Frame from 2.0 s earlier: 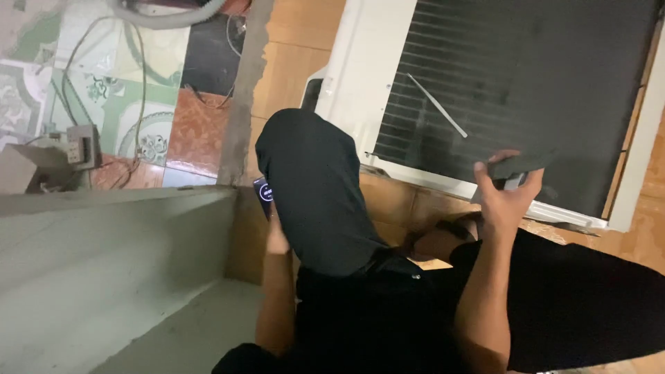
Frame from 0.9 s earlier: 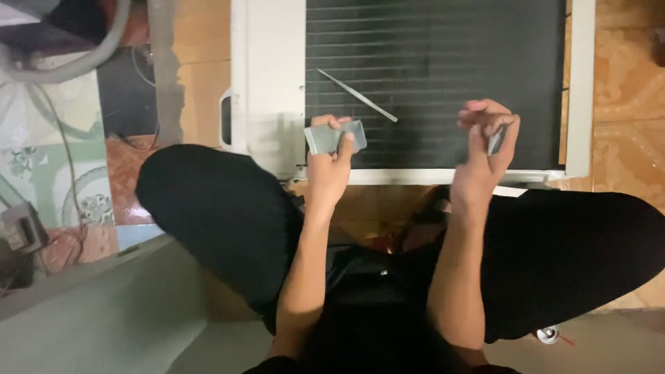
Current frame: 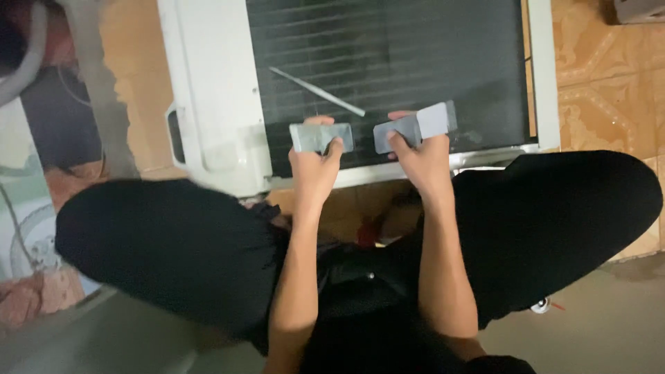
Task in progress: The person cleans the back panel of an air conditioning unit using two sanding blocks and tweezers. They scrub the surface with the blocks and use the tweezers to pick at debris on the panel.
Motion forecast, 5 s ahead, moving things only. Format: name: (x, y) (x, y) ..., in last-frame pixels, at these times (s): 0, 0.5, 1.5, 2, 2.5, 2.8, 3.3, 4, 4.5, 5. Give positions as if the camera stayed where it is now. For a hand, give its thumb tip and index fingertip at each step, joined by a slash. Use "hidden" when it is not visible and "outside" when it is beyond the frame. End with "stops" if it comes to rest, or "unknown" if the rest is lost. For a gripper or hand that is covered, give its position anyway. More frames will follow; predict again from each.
plain grey metal plate: (321, 138) (322, 138) (320, 132) (320, 134) (320, 135) (321, 135) (320, 136) (329, 139) (332, 144) (334, 150)
metal plate with white label: (415, 128) (402, 129) (399, 129) (398, 128) (398, 128) (397, 128) (396, 130) (398, 136) (398, 143) (398, 147)
left hand: (336, 139)/(332, 123) (337, 140)/(334, 125) (333, 136)/(334, 120) (335, 138)/(335, 122) (332, 139)/(334, 123) (335, 139)/(337, 122) (336, 140)/(338, 123) (339, 144)/(344, 129) (341, 146)/(345, 133) (344, 153)/(349, 139)
right hand: (395, 136)/(393, 119) (376, 136)/(379, 121) (378, 136)/(382, 121) (378, 135)/(382, 120) (376, 134)/(380, 119) (376, 134)/(380, 120) (373, 135)/(378, 122) (374, 143)/(376, 127) (375, 150)/(378, 136) (374, 155)/(378, 140)

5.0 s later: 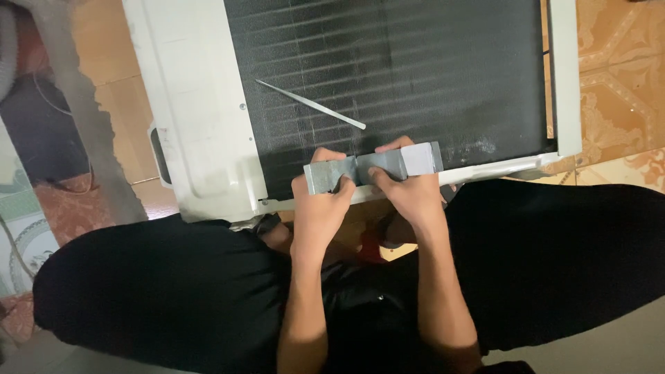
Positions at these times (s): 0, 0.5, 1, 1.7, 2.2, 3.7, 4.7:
plain grey metal plate: (330, 176) (338, 177) (261, 181) (321, 163) stops
metal plate with white label: (400, 163) (394, 167) (471, 163) (405, 154) (401, 153) (432, 152) (428, 147)
left hand: (341, 178)/(346, 163) (345, 179)/(352, 164) (298, 176)/(285, 152) (337, 166)/(335, 160) (336, 164)/(334, 158) (336, 166)/(331, 155) (336, 160)/(334, 144)
right hand: (375, 173)/(378, 156) (372, 173)/(374, 161) (420, 156)/(433, 138) (389, 152)/(382, 140) (384, 153)/(377, 141) (401, 147)/(400, 131) (407, 142)/(412, 132)

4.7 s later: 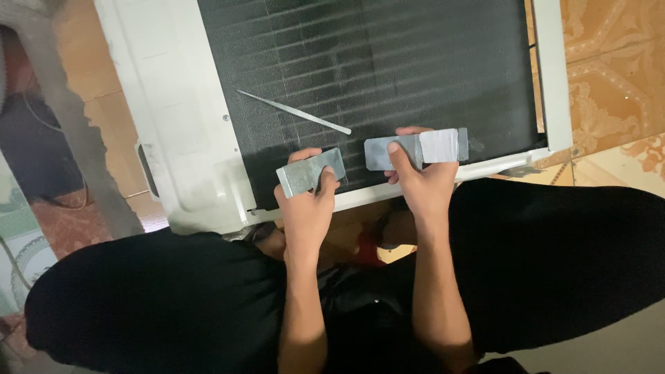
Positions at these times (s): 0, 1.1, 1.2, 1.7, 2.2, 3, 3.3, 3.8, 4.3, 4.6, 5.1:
plain grey metal plate: (311, 172) (315, 177) (315, 178) (316, 178) (316, 178) (326, 180) (334, 181) (291, 180) (241, 198) (260, 185) (266, 173)
metal plate with white label: (417, 150) (401, 148) (400, 148) (400, 149) (400, 150) (401, 150) (402, 150) (397, 154) (378, 170) (392, 156) (367, 152)
left hand: (324, 168)/(321, 152) (324, 176)/(325, 158) (324, 176)/(325, 158) (325, 177)/(328, 160) (325, 176)/(328, 160) (337, 178)/(337, 161) (343, 177)/(339, 159) (302, 176)/(301, 157) (253, 178)/(248, 163) (276, 173)/(259, 161) (284, 163)/(256, 166)
right hand: (396, 146)/(400, 135) (382, 149)/(383, 136) (381, 149)/(382, 136) (381, 149)/(381, 136) (382, 151)/(381, 138) (380, 154)/(380, 141) (383, 150)/(381, 139) (382, 147)/(376, 138) (345, 171)/(359, 149) (366, 150)/(373, 143) (346, 155)/(349, 137)

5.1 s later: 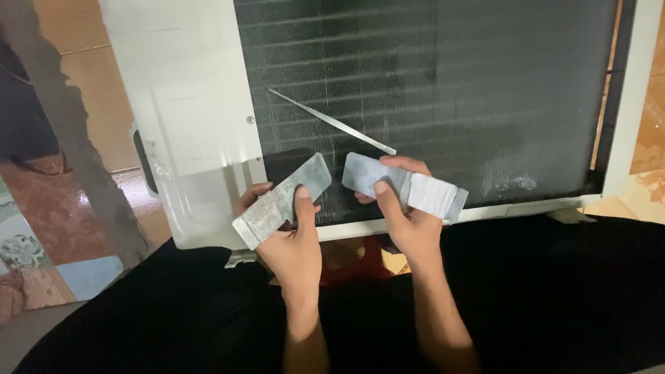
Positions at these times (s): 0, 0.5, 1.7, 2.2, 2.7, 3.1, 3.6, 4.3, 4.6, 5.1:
plain grey metal plate: (282, 201) (274, 182) (277, 182) (280, 181) (283, 182) (285, 182) (287, 184) (291, 187) (294, 190) (299, 195)
metal plate with white label: (404, 187) (393, 173) (392, 170) (392, 168) (391, 171) (389, 177) (388, 183) (387, 195) (386, 198) (385, 207)
left hand: (305, 191)/(269, 189) (303, 179)/(264, 179) (305, 177)/(268, 177) (307, 174)/(284, 173) (307, 178)/(296, 178) (310, 180)/(300, 181) (310, 179)/(300, 180) (312, 185)/(300, 182) (313, 194)/(287, 182) (314, 203)/(288, 190)
right hand: (378, 187)/(385, 165) (371, 177)/(376, 155) (372, 174)/(395, 142) (368, 171)/(379, 154) (367, 171)/(374, 161) (368, 175)/(374, 163) (365, 178)/(374, 169) (363, 183)/(369, 185) (365, 187)/(374, 186) (366, 195)/(375, 195)

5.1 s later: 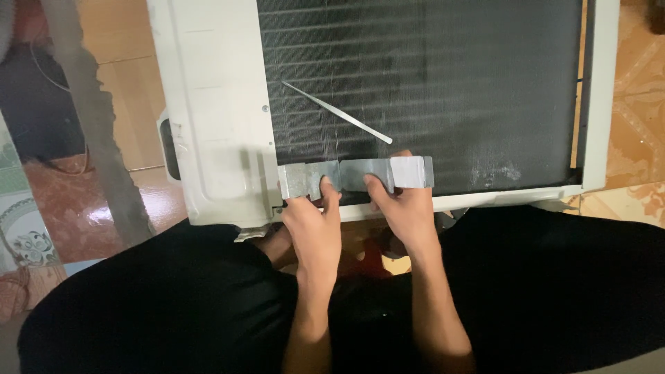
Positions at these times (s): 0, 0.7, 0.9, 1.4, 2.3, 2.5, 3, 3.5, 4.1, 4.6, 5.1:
plain grey metal plate: (309, 179) (314, 190) (306, 192) (298, 182) (381, 189) (383, 191) (326, 183) (283, 189) (369, 178) (372, 181) (416, 191)
metal plate with white label: (387, 173) (387, 185) (389, 187) (511, 183) outside (517, 189) (458, 151) stops
long metal tweezers: (339, 112) (339, 112) (339, 112) (339, 112) (339, 112) (339, 112) (339, 112) (367, 120) (459, 212) (465, 201) (509, 242)
left hand: (322, 185)/(299, 175) (326, 192)/(314, 195) (316, 194)/(304, 201) (308, 184)/(306, 159) (361, 209)/(381, 158) (363, 211)/(378, 159) (334, 170)/(330, 126) (295, 169)/(301, 149) (388, 171)/(393, 161) (391, 171)/(396, 177) (423, 202)/(423, 193)
right hand: (369, 177)/(376, 178) (369, 187)/(376, 186) (374, 189)/(382, 185) (494, 165)/(516, 175) (611, 212)/outside (509, 183)/(512, 174) (397, 143)/(386, 109) (388, 137)/(391, 129) (466, 223)/(467, 212) (464, 231)/(492, 206) (430, 213)/(435, 200)

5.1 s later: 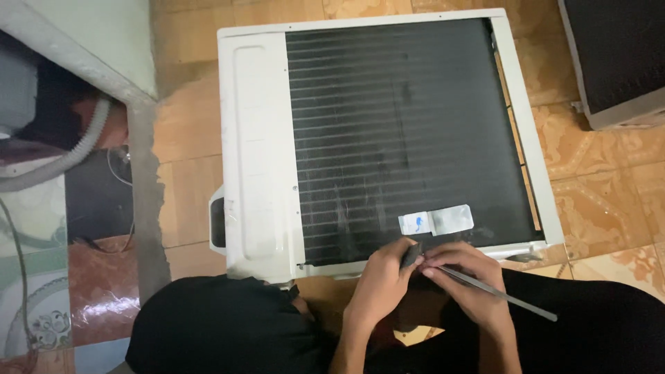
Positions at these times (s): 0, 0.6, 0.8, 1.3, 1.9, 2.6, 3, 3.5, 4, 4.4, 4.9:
plain grey metal plate: (410, 255) (383, 242) (377, 246) (374, 241) (367, 236) (361, 248) (354, 265) (358, 265) stops
long metal tweezers: (490, 290) (479, 308) (475, 309) (462, 315) (466, 231) (470, 157) (466, 149) (452, 157) (431, 154) stops
left hand: (417, 264)/(416, 256) (401, 248)/(392, 237) (398, 252)/(378, 227) (370, 235)/(364, 213) (364, 235)/(355, 207) (360, 248)/(346, 242) (351, 268)/(336, 263) (355, 267)/(342, 263) (355, 265)/(345, 261) stops
right hand: (426, 274)/(428, 262) (419, 276)/(422, 272) (420, 280)/(423, 276) (423, 298)/(424, 296) (466, 320)/(458, 315) (439, 185)/(433, 177) (438, 190)/(442, 181) (433, 192)/(435, 183) (425, 196)/(414, 173) (422, 195)/(423, 180) (424, 199)/(423, 186)

